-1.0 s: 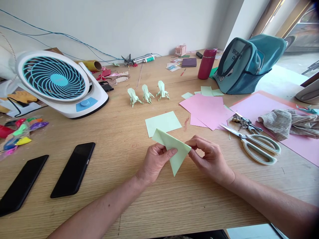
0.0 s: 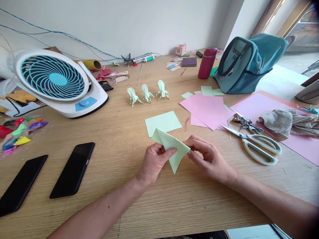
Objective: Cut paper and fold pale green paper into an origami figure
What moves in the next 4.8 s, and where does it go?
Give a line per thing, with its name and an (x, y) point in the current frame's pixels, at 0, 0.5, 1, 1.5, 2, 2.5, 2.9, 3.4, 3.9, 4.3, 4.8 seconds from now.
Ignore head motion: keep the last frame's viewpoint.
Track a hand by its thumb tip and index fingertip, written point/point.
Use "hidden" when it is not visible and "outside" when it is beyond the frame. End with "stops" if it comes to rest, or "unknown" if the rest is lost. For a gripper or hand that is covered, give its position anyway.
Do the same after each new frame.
pale green folded paper: (173, 147) (173, 147) (172, 149) (172, 148) (172, 150) (174, 153) (175, 153) (177, 157) (178, 157) (174, 152) (172, 153)
left hand: (178, 149)/(175, 149) (178, 150)/(177, 149) (181, 152)/(177, 153) (180, 151)/(179, 149) (181, 152)/(178, 152) (183, 155)/(178, 155) (185, 157)/(175, 158) (182, 152)/(180, 152) (177, 149)/(175, 152) (171, 143)/(169, 146) (172, 143)/(170, 144)
right hand: (187, 151)/(180, 152) (185, 151)/(185, 156) (185, 149)/(182, 153) (186, 149)/(183, 153) (185, 148)/(184, 153) (185, 149)/(185, 153) (184, 149)/(185, 153) (183, 150)/(186, 156) (185, 150)/(185, 155) (186, 146)/(190, 152) (185, 147)/(192, 155)

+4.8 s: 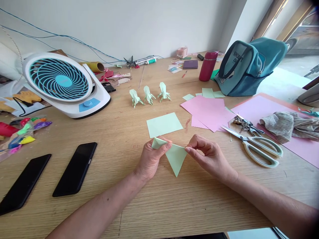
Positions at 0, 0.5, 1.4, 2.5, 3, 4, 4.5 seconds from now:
pale green folded paper: (173, 153) (172, 149) (168, 156) (169, 156) (168, 156) (168, 156) (170, 147)
left hand: (173, 144)/(170, 145) (179, 150)/(177, 150) (171, 141)/(167, 146) (162, 132)/(159, 142) (161, 132)/(159, 141) (166, 134)/(164, 141) (170, 140)/(170, 140)
right hand: (185, 148)/(192, 156) (186, 147)/(191, 154) (182, 153)/(189, 161) (182, 153)/(189, 161) (181, 154)/(190, 162) (181, 153)/(187, 161) (183, 149)/(191, 159)

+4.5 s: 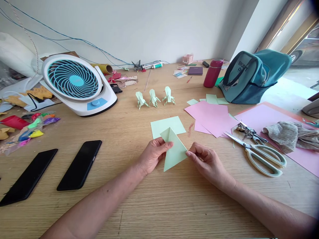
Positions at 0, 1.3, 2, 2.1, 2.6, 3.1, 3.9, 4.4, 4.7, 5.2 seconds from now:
pale green folded paper: (174, 149) (159, 138) (149, 133) (149, 132) (149, 130) (149, 131) (150, 130) (153, 133) stops
white-handled scissors: (255, 152) (256, 156) (152, 174) (158, 173) (163, 166) (163, 166) (163, 166) (167, 162) (169, 161) (170, 163)
left hand: (174, 141)/(174, 143) (156, 131)/(157, 146) (143, 126)/(149, 140) (143, 126)/(150, 139) (141, 125)/(150, 136) (141, 125)/(150, 135) (143, 125)/(151, 135) (157, 133)/(161, 132) (158, 137)/(161, 134) (157, 137)/(159, 134)
right hand: (186, 152)/(194, 162) (257, 158)/(257, 152) (175, 170)/(168, 175) (177, 173)/(169, 179) (181, 169)/(170, 178) (179, 166)/(168, 176) (180, 164)/(169, 175) (182, 160)/(171, 171) (183, 159)/(173, 172) (180, 160)/(175, 172)

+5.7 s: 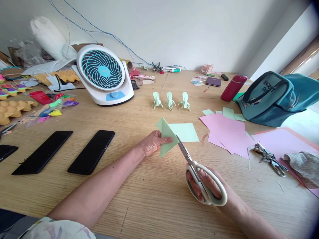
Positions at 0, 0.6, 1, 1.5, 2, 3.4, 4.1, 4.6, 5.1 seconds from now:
pale green folded paper: (167, 137) (170, 140) (170, 140) (172, 144) (173, 147) (177, 158) (178, 162) stops
left hand: (173, 141)/(174, 138) (178, 147)/(179, 143) (177, 146)/(179, 143) (171, 136)/(172, 136) (174, 139)/(174, 139) (176, 142)/(176, 142) (179, 145)/(179, 147) stops
right hand: (197, 170)/(188, 182) (198, 170)/(188, 180) (197, 170)/(188, 183) (196, 172)/(188, 184) (196, 172)/(188, 184) (194, 173)/(187, 184) (195, 172)/(195, 192) (194, 172)/(196, 193) (196, 171)/(197, 188)

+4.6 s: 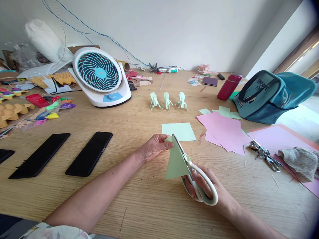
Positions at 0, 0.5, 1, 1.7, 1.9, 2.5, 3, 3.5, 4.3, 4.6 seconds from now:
pale green folded paper: (175, 161) (175, 162) (173, 151) (174, 155) (174, 159) (171, 158) (170, 154) (172, 144) (177, 141) (174, 140)
white-handled scissors: (191, 171) (193, 169) (205, 146) (217, 148) stops
pale green paper strip: hidden hidden (185, 146) (185, 151) (188, 156) (218, 125) (240, 118) stops
left hand: (175, 145)/(175, 147) (176, 145)/(176, 146) (171, 137)/(170, 135) (174, 140)/(173, 137) (178, 144)/(176, 140) (175, 142)/(174, 137) (172, 137)/(170, 133) (166, 131)/(162, 127) (181, 150)/(177, 151) (177, 149)/(172, 150)
right hand: (190, 170)/(193, 190) (191, 169)/(193, 186) (205, 153)/(209, 157) (204, 150)/(201, 151) (192, 158)/(196, 167) (229, 131)/(228, 136) (248, 114)/(247, 112) (167, 154)/(172, 156) (174, 151)/(182, 158) (175, 152)/(181, 158)

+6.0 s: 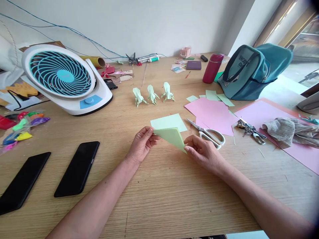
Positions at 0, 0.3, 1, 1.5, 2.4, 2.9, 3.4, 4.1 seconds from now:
pale green folded paper: (171, 137) (173, 140) (173, 152) (177, 150) (173, 156) (180, 163) (185, 163) (184, 164)
left hand: (154, 131)/(152, 131) (156, 131)/(155, 132) (163, 138)/(164, 133) (182, 170)/(179, 146) (178, 161)/(175, 154) (178, 165)/(182, 161) (185, 171)/(183, 167) (182, 163)/(181, 167)
right hand: (185, 148)/(185, 148) (185, 147)/(182, 148) (191, 148)/(184, 145) (192, 145)/(186, 143) (190, 151)/(184, 152) (192, 159)/(187, 161) (196, 163)/(193, 170) (195, 163)/(195, 167)

